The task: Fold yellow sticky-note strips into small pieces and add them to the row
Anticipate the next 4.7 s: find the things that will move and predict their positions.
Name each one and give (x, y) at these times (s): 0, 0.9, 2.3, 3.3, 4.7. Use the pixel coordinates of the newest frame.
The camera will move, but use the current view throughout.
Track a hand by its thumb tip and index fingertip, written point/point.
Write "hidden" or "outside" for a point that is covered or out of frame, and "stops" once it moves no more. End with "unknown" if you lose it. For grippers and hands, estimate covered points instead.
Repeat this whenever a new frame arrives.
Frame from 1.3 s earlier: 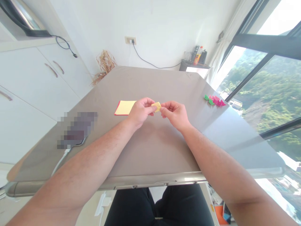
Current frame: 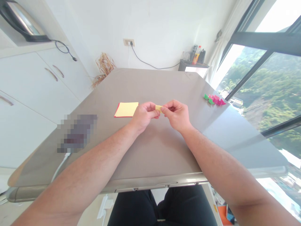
left hand: (162, 112)/(158, 111) (163, 111)/(160, 106) (160, 111)/(158, 102) (161, 110)/(159, 108) (161, 108)/(159, 107)

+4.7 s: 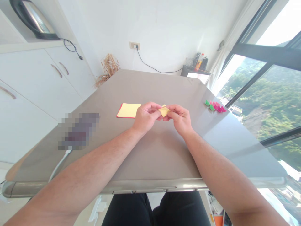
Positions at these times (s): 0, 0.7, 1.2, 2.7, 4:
right hand: (168, 114)/(164, 111) (167, 113)/(165, 109) (168, 114)/(166, 113) (168, 112)/(167, 104) (168, 113)/(169, 113)

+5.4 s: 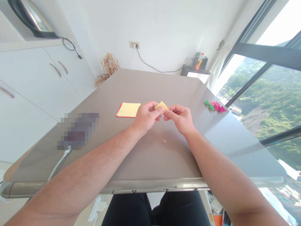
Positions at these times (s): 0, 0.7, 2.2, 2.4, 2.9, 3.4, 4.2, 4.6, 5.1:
left hand: (165, 108)/(162, 111) (166, 111)/(159, 114) (169, 115)/(163, 111) (166, 111)/(162, 109) (166, 111)/(162, 110) (164, 110)/(161, 113) (164, 109)/(161, 114) (162, 109)/(160, 113) (162, 110)/(159, 114)

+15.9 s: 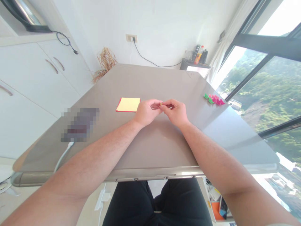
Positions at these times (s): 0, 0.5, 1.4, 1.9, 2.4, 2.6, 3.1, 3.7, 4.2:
left hand: (167, 111)/(164, 104) (167, 109)/(162, 105) (163, 110)/(162, 104) (166, 109)/(163, 105) (164, 109)/(162, 103) (165, 108)/(162, 103) (161, 103)/(158, 99) (165, 104)/(161, 100) (162, 105)/(162, 100)

